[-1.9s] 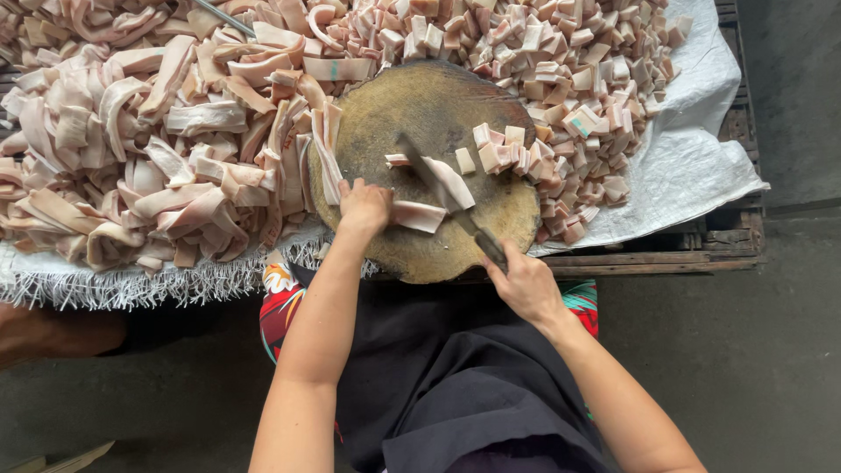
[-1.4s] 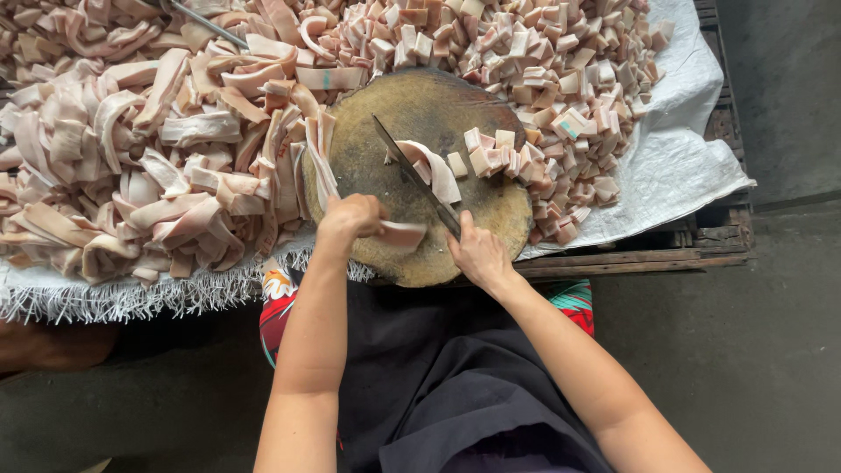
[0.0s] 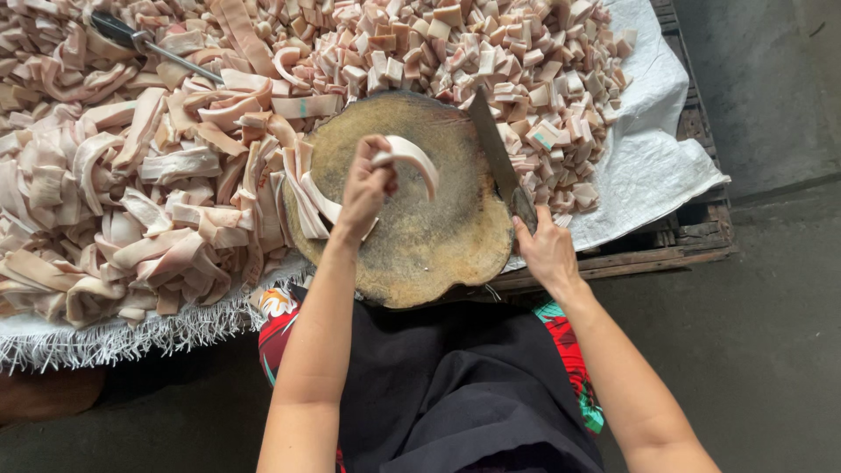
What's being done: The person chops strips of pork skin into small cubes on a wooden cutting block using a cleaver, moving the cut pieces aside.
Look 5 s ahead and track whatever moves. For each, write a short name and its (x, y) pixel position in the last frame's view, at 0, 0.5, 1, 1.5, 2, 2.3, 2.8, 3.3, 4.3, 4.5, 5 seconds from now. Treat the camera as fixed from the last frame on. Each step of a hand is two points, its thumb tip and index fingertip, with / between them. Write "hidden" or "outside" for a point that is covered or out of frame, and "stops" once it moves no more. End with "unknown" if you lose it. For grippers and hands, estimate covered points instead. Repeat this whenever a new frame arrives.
metal cleaver: (497, 155) (489, 169) (487, 165) (457, 113) (459, 104) (438, 168) (431, 151) (448, 102) (423, 169) (424, 118) (431, 155)
pork skin strip: (410, 154) (398, 225) (423, 198) (421, 203) (420, 201) (415, 207) (423, 199) (416, 202) (412, 207) (414, 204) (418, 202)
left hand: (390, 171)/(390, 154) (371, 243)/(364, 232) (390, 201)/(388, 196) (394, 223)/(383, 210) (399, 217)/(387, 207) (397, 223)/(386, 211) (405, 215)/(394, 205) (406, 212)/(396, 203) (407, 211)/(400, 204) (404, 209)/(399, 197) (352, 183)/(340, 165)
right hand: (515, 221)/(528, 215) (508, 239)/(524, 228) (503, 238)/(519, 233) (478, 223)/(494, 216) (486, 213)/(501, 206) (468, 233)/(487, 227) (461, 231)/(479, 224) (469, 217)/(484, 211) (459, 237)/(474, 233) (455, 226)/(469, 218) (463, 235)/(475, 235)

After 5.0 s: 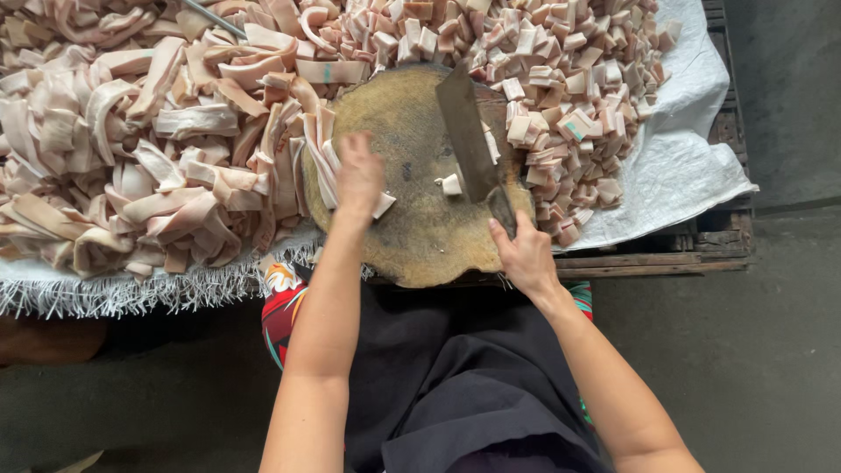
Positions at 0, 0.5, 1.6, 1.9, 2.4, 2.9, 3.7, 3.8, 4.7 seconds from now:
metal cleaver: (468, 138) (449, 185) (491, 108) (454, 155) (464, 102) (485, 93) (469, 89) (438, 151) (452, 151)
pork skin strip: (365, 197) (365, 197) (434, 189) (435, 193) (436, 189) (436, 189) (438, 187) (437, 189) (431, 194)
left hand: (379, 159)/(368, 139) (324, 150)/(314, 152) (398, 200)/(394, 187) (401, 204)/(393, 195) (410, 199)/(405, 193) (417, 193)/(411, 191) (423, 191)/(419, 188) stops
right hand: (493, 224)/(503, 225) (493, 250)/(507, 243) (516, 214)/(528, 209) (482, 226)/(503, 220) (491, 214)/(506, 210) (505, 205)/(519, 202) (486, 212)/(501, 208) (468, 226)/(488, 219) (484, 224)/(495, 232)

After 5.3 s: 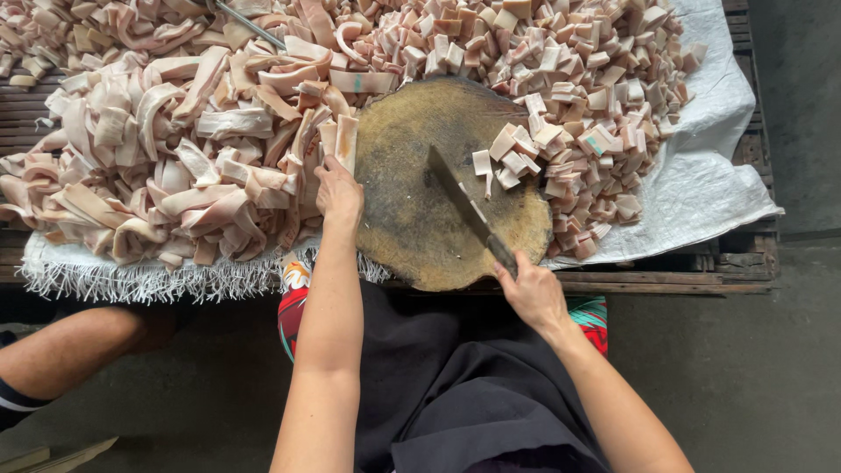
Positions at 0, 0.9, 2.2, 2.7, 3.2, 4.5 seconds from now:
metal cleaver: (457, 194) (502, 175) (462, 162) (457, 140) (469, 103) (503, 177)
pork skin strip: (338, 151) (452, 195) (449, 199) (457, 195) (457, 194) (452, 204)
left hand: (359, 187)/(332, 167) (425, 199)/(425, 200) (425, 204)/(420, 200) (436, 199)/(431, 196) (441, 199)/(437, 194) (459, 198)/(455, 199)
right hand: (497, 266)/(513, 264) (520, 249)/(536, 247) (491, 233)/(509, 233) (482, 231)/(500, 224) (497, 217)/(513, 211) (522, 259)/(532, 260)

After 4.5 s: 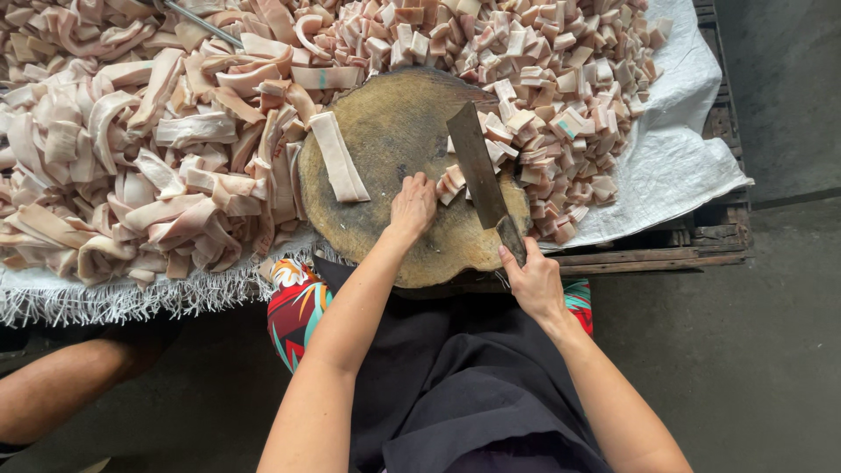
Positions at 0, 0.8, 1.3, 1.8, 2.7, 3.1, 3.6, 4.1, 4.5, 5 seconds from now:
metal cleaver: (477, 167) (418, 220) (473, 155) (475, 172) (477, 171) (479, 170) (480, 171) (480, 168) (475, 163) (441, 154)
pork skin strip: (428, 197) (400, 219) hidden hidden hidden hidden hidden hidden hidden hidden
flat pork skin strip: (338, 156) (339, 155) (333, 156) (330, 174) (420, 179) (395, 159) (338, 160) (399, 124) (417, 190) (420, 194)
flat pork skin strip: hidden hidden hidden hidden (422, 190) (399, 168) (338, 175) stops
left hand: (437, 190)/(432, 192) (335, 140)/(325, 139) (344, 174)/(314, 173) (323, 175)/(313, 172) (402, 183)/(389, 178) (376, 179)/(360, 162) (328, 186)/(315, 179) (381, 160)/(387, 147) (384, 197)/(382, 193) (393, 205)/(386, 197)
right hand: (501, 248)/(512, 248) (472, 286)/(483, 273) (507, 231)/(522, 231) (501, 247)/(518, 243) (503, 247)/(520, 241) (503, 245)/(520, 240) (504, 246)/(521, 237) (505, 243)/(521, 238) (502, 238)/(514, 235) (471, 223)/(490, 219)

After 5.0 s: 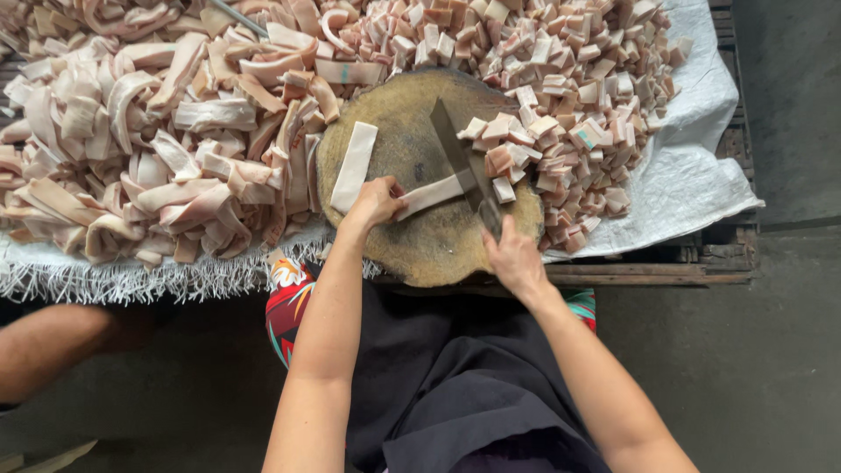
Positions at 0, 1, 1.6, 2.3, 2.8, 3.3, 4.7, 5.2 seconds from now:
metal cleaver: (457, 155) (520, 135) (467, 160) (484, 155) (456, 153) (477, 95) (476, 98) (458, 153)
flat pork skin strip: (432, 194) (446, 199) (436, 203) (452, 193) (439, 196) stops
left hand: (405, 203)/(398, 195) (417, 203)/(412, 198) (411, 206)/(408, 202) (432, 199)/(425, 188) (421, 202)/(414, 191) (426, 192)/(421, 187) stops
right hand: (484, 226)/(502, 223) (527, 213)/(531, 224) (498, 230)/(512, 230) (508, 233)/(520, 232) (486, 227)/(504, 225) (497, 214)/(512, 208) (502, 217)/(515, 214) (491, 236)/(504, 237)

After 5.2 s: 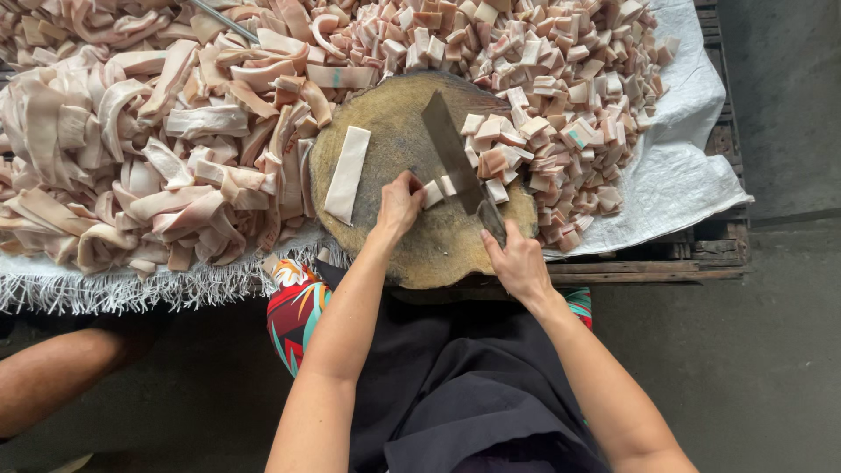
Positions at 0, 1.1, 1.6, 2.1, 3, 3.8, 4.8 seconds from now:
metal cleaver: (452, 154) (480, 170) (454, 124) (471, 89) (422, 172) (463, 96) (447, 176)
flat pork skin strip: (347, 175) (426, 203) (426, 202) (428, 201) (418, 208) (437, 196) (425, 204)
left hand: (421, 191)/(419, 187) (413, 206)/(404, 194) (396, 208)/(391, 200) (397, 205)/(394, 202) (396, 210)/(394, 206) (423, 194)/(418, 190) (416, 191)/(410, 183)
right hand: (485, 235)/(499, 236) (502, 240)/(516, 236) (475, 215)/(493, 209) (489, 203)/(500, 201) (454, 240)/(474, 236) (486, 211)/(500, 196) (478, 238)/(492, 239)

